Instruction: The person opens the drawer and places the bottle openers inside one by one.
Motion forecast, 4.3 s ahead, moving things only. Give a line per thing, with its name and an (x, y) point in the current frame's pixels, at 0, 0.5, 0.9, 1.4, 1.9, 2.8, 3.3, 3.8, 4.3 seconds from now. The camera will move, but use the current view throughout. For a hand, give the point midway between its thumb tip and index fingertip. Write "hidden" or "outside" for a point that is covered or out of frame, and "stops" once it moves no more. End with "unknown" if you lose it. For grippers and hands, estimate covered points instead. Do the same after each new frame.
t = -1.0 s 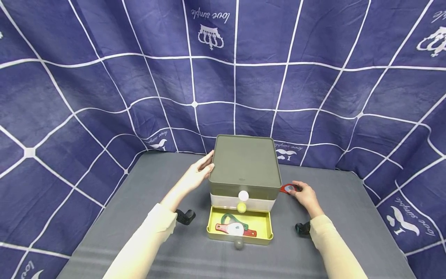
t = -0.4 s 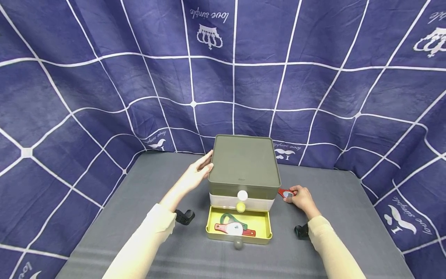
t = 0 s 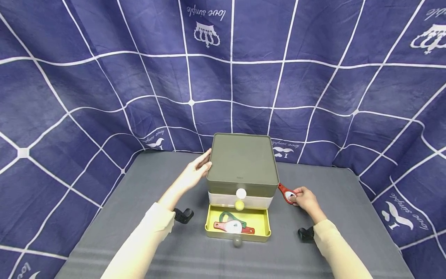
red bottle opener: (287, 194) (294, 205) (283, 219) (251, 219) (247, 219) stops
right hand: (292, 200) (300, 211) (288, 223) (256, 223) (250, 222) (239, 241) (232, 256) (233, 244) (236, 237)

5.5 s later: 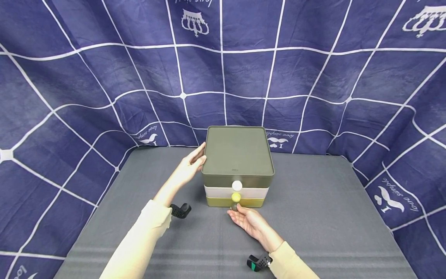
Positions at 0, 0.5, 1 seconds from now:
right hand: (232, 210) (237, 217) (268, 202)

